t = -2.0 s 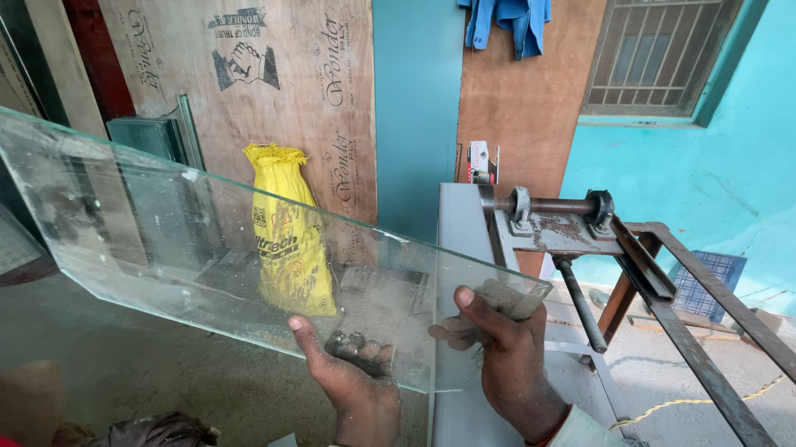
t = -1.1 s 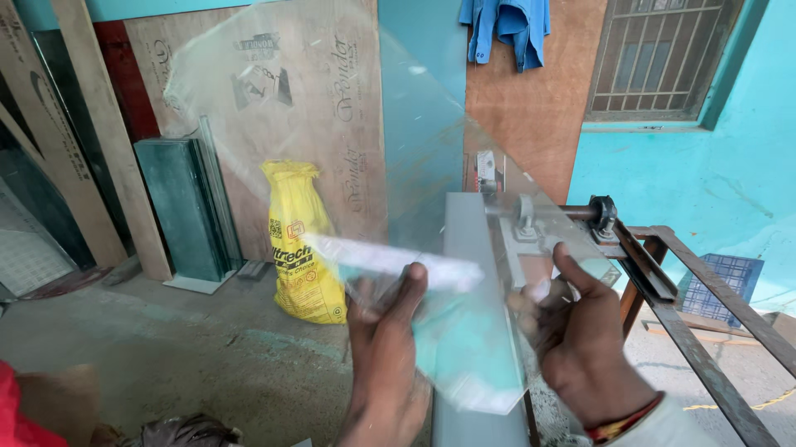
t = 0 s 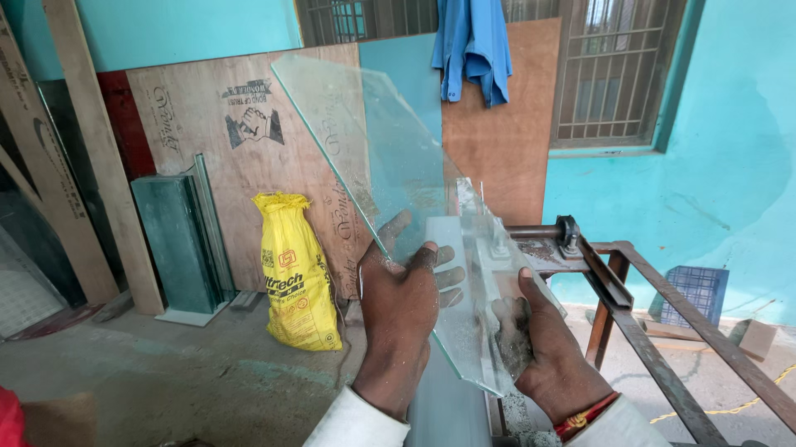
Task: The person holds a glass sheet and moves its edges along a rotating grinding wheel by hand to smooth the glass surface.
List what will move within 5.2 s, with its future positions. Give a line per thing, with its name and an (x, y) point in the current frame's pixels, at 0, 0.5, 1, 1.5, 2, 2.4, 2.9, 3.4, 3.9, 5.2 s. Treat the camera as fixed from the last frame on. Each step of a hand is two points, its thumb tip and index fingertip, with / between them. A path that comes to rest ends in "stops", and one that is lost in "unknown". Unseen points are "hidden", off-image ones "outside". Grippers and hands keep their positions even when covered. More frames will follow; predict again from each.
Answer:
clear glass sheet with clipped corners: (398, 211) (413, 186) (423, 185) (467, 193) (473, 197) (483, 196) (480, 200) (473, 203) (471, 202) (480, 201)
left hand: (431, 244)/(408, 222) (410, 245)/(411, 253) (406, 262)/(385, 277) (431, 270)/(413, 285) (439, 276)/(422, 297) (445, 269)/(425, 298) (446, 268)/(427, 298) (442, 269)/(426, 291) (441, 270)/(424, 294) (445, 267)/(430, 283)
right hand: (525, 273)/(500, 282) (548, 261)/(523, 290) (515, 276)/(529, 263) (489, 323)/(505, 329) (493, 331)/(513, 343) (492, 330)/(516, 345) (492, 326)/(520, 339) (489, 326)/(515, 337) stops

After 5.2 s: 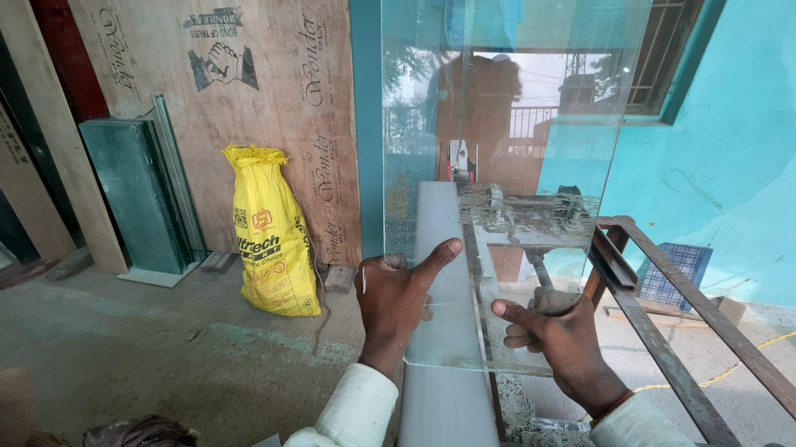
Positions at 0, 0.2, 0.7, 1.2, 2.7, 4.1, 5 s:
clear glass sheet with clipped corners: (500, 171) (497, 170) (491, 172) (500, 169) (494, 167) (487, 166) (474, 166)
left hand: (458, 246)/(436, 262) (456, 247)/(433, 262) (452, 249)/(428, 268) (457, 247)/(429, 258) (452, 245)/(429, 264) (450, 243)/(427, 261) (437, 243)/(416, 257)
right hand: (498, 308)/(522, 319) (496, 308)/(519, 320) (496, 308)/(517, 322) (497, 308)/(516, 315) (494, 304)/(510, 312) (494, 302)/(512, 316) (483, 304)/(493, 313)

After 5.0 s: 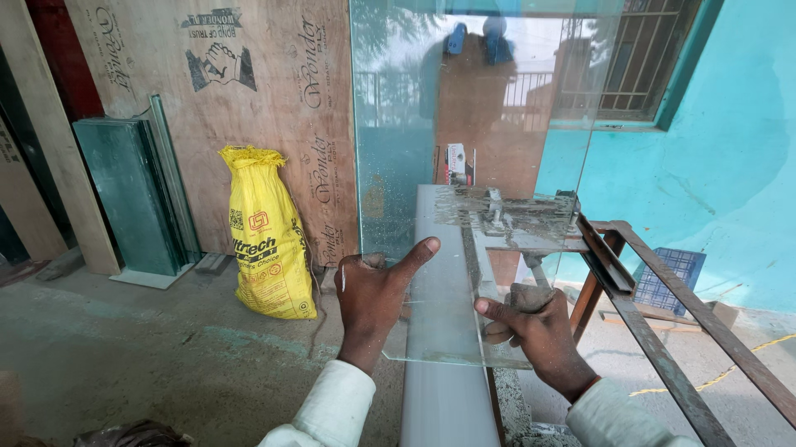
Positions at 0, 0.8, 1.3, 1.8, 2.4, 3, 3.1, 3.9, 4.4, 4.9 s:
clear glass sheet with clipped corners: (473, 168) (451, 168) (440, 170) (427, 172) (418, 169) (407, 170) (405, 172) (418, 170) stops
left hand: (436, 245)/(414, 260) (417, 247)/(387, 256) (412, 247)/(384, 242) (400, 249)/(370, 243) (391, 242)/(355, 235) (378, 243)/(347, 244) (378, 245)/(349, 241) (384, 236)/(349, 233) stops
right hand: (482, 306)/(492, 315) (466, 304)/(475, 309) (460, 306)/(471, 316) (451, 305)/(459, 317) (455, 289)/(460, 290) (437, 291)/(452, 314) (435, 292)/(449, 311) (442, 286)/(451, 308) stops

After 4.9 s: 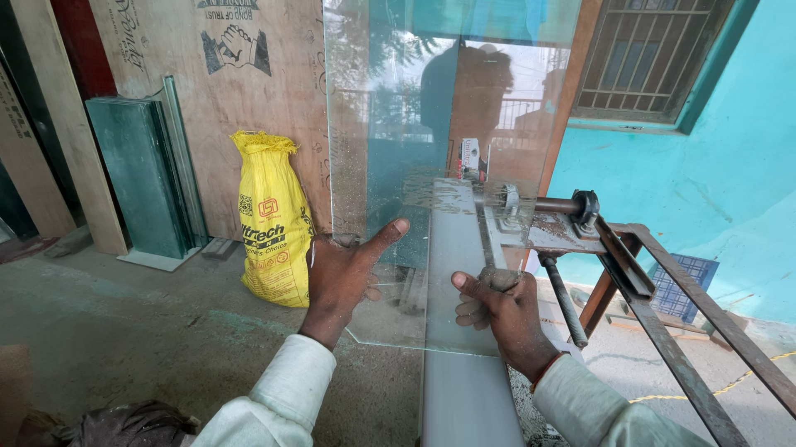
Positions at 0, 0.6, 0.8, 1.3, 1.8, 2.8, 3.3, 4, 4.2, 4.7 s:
clear glass sheet with clipped corners: (442, 159) (440, 160) (441, 159) (443, 159) (436, 155) (444, 153) (453, 153) (494, 151) (506, 153) (529, 154)
left hand: (402, 229)/(361, 225) (407, 225)/(367, 227) (404, 227)/(364, 229) (406, 225)/(371, 235) (404, 225)/(372, 228) (406, 232)/(367, 223) (412, 235)/(377, 228) (451, 241)/(424, 248) (463, 241)/(438, 249) (481, 239)/(453, 263)
right hand: (458, 279)/(467, 302) (460, 279)/(469, 301) (462, 280)/(469, 297) (463, 276)/(471, 296) (458, 275)/(467, 296) (462, 279)/(470, 298) (467, 280)/(474, 298) (502, 287)/(506, 309) (512, 287)/(517, 306) (532, 288)/(532, 305)

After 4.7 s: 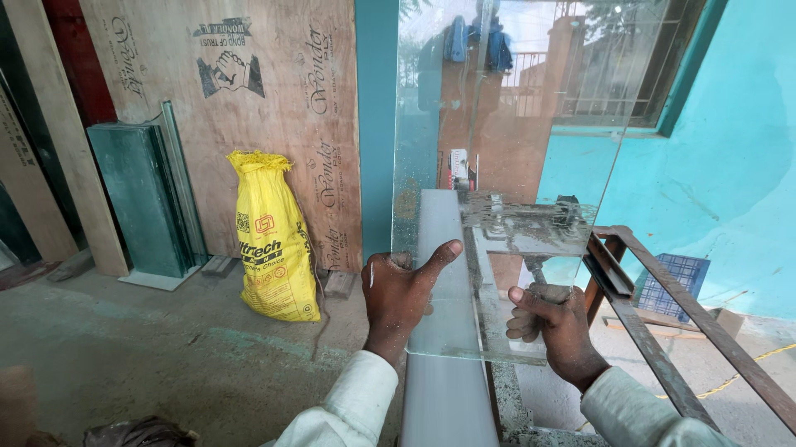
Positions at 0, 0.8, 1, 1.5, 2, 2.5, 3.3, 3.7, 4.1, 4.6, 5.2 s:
clear glass sheet with clipped corners: (504, 168) (451, 174) (422, 177) (405, 177) (413, 174) (431, 170) (511, 169) (496, 172) (453, 176) (422, 176) (433, 173)
left hand: (460, 248)/(436, 272) (420, 239)/(402, 238) (393, 241)/(374, 252) (374, 240)/(340, 240) (379, 243)/(348, 235) (393, 245)/(374, 239) (460, 247)/(434, 264) (453, 244)/(428, 269) (422, 248)/(400, 248) (388, 246)/(372, 251) (393, 249)/(374, 241)
right hand: (515, 294)/(517, 310) (479, 283)/(486, 306) (454, 283)/(462, 302) (436, 282)/(446, 306) (442, 283)/(449, 304) (454, 284)/(459, 306) (515, 293)/(517, 312) (511, 292)/(515, 316) (482, 290)/(486, 311) (454, 282)/(458, 300) (459, 286)/(463, 305)

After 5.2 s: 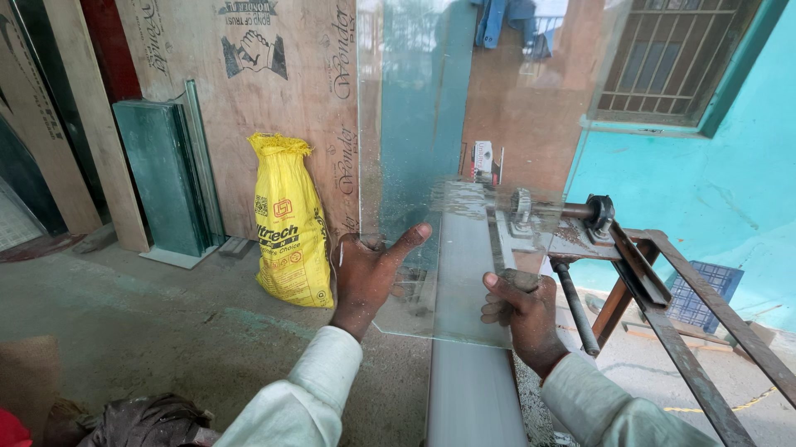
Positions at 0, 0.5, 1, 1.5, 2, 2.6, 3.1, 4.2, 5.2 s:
clear glass sheet with clipped corners: (470, 155) (524, 153) (566, 158) (483, 161) (445, 161) (510, 167) (525, 153) (515, 168) (440, 163)
left hand: (426, 233)/(404, 224) (468, 236)/(447, 243) (505, 233)/(474, 263) (444, 236)/(431, 233) (412, 229)/(385, 221) (468, 232)/(449, 241) (471, 235)/(454, 245) (472, 227)/(447, 249) (403, 226)/(371, 227)
right hand: (489, 276)/(491, 295) (526, 280)/(526, 303) (560, 288)/(567, 290) (508, 281)/(513, 307) (474, 272)/(480, 295) (533, 277)/(536, 300) (539, 279)/(539, 300) (531, 278)/(533, 302) (473, 269)/(477, 292)

